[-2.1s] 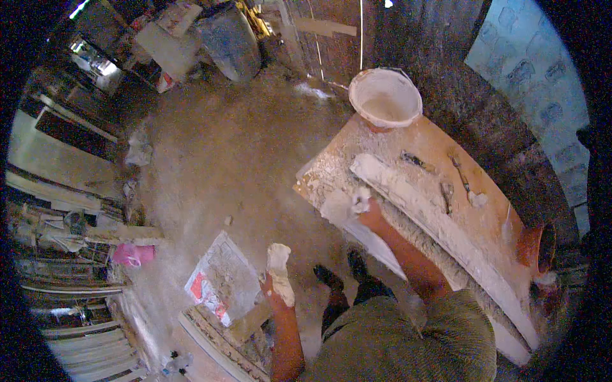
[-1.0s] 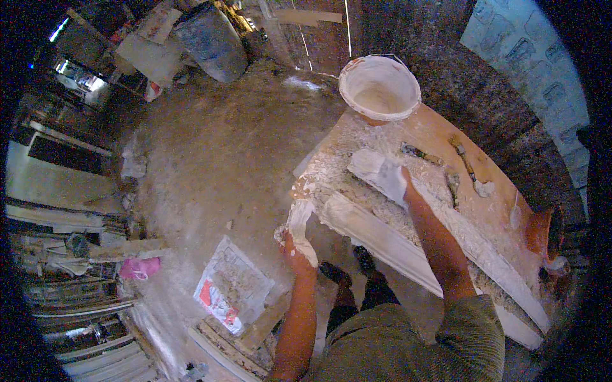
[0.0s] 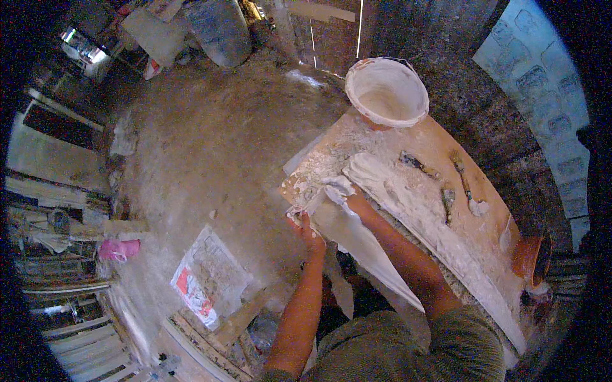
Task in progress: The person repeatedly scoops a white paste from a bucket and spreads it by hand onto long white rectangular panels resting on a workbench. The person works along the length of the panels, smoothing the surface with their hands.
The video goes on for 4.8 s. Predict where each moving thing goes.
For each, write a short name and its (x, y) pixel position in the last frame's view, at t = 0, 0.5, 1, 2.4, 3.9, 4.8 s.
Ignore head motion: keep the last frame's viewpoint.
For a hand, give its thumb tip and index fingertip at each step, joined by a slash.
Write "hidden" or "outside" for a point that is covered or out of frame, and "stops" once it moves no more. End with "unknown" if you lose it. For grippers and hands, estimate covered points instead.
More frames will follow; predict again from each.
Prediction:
plaster-covered flat scraper: (314, 198) (313, 203) (332, 219) (431, 299) (314, 225) (306, 217)
left hand: (304, 215)/(295, 208) (303, 216)/(292, 212) (322, 233)/(313, 226) (426, 307)/(416, 303) (301, 238)/(293, 232) (291, 231)/(287, 226)
right hand: (327, 195)/(328, 183) (327, 199)/(327, 192) (346, 215)/(345, 207) (440, 316)/(443, 297) (383, 208)/(386, 192) (407, 174)/(409, 160)

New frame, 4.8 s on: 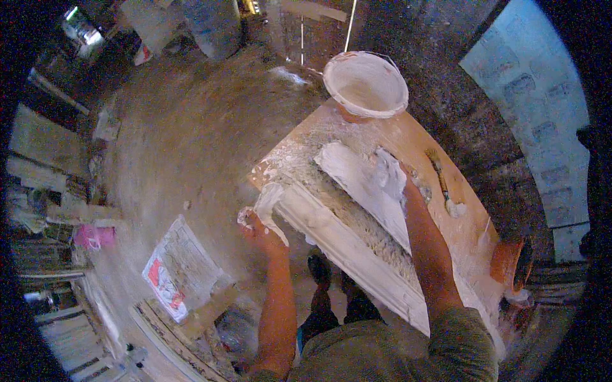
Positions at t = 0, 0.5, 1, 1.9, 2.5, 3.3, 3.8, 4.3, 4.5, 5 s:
plaster-covered flat scraper: (267, 201) (272, 195) (285, 187) (301, 199) (362, 243) (431, 299) (455, 315) (470, 331) (475, 340) (482, 345)
left hand: (250, 212)/(248, 209) (256, 202)/(251, 199) (267, 201)/(258, 201) (291, 209)/(287, 207) (349, 253)/(343, 249) (422, 307)/(414, 303) (449, 319)/(444, 316) (464, 338)/(458, 335) (469, 347)/(461, 344) (478, 351)/(469, 348)
right hand: (378, 168)/(381, 154) (296, 195)/(298, 183) (305, 183)/(308, 174) (315, 194)/(316, 189) (373, 243)/(372, 233) (437, 296)/(437, 287) (463, 313)/(463, 305) (478, 331)/(479, 323) (483, 342)/(485, 333) (488, 346)/(490, 340)

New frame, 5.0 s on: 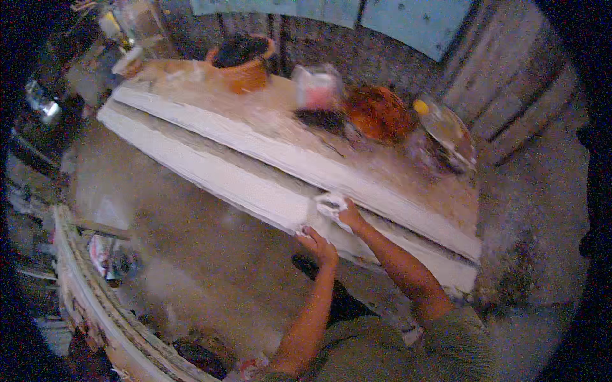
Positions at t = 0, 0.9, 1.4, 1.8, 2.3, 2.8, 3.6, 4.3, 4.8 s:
plaster-covered flat scraper: (314, 215) (347, 222) (352, 222) (371, 229) (202, 231) (81, 259) (51, 262) (43, 231) (46, 195)
left hand: (312, 228)/(298, 229) (349, 234)/(337, 236) (346, 234)/(334, 235) (369, 237)/(353, 232) (190, 237)/(196, 230) (82, 270)/(83, 263) (53, 265)/(53, 260) (43, 235)/(44, 231) (44, 201)/(45, 199)
right hand: (324, 212)/(323, 201) (355, 217)/(353, 208) (368, 212)/(366, 199) (368, 230)/(366, 221) (325, 263)/(317, 249) (124, 206)/(123, 208) (76, 174)/(74, 178) (72, 170)/(74, 171) (67, 178)/(71, 172)

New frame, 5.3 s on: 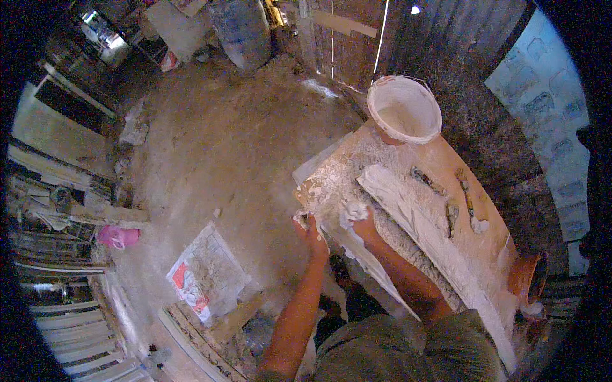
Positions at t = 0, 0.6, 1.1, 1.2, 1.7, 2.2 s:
plaster-covered flat scraper: (320, 208) (331, 207) (336, 210) (336, 210) (370, 234) (411, 270)
left hand: (313, 219)/(296, 215) (319, 218)/(310, 213) (330, 223)/(322, 218) (332, 222)/(326, 218) (363, 244)/(357, 240) (402, 276)/(394, 272)
right hand: (345, 218)/(349, 204) (344, 203)/(345, 198) (353, 208)/(355, 202) (354, 208)/(357, 203) (380, 229)/(381, 223) (423, 265)/(424, 257)

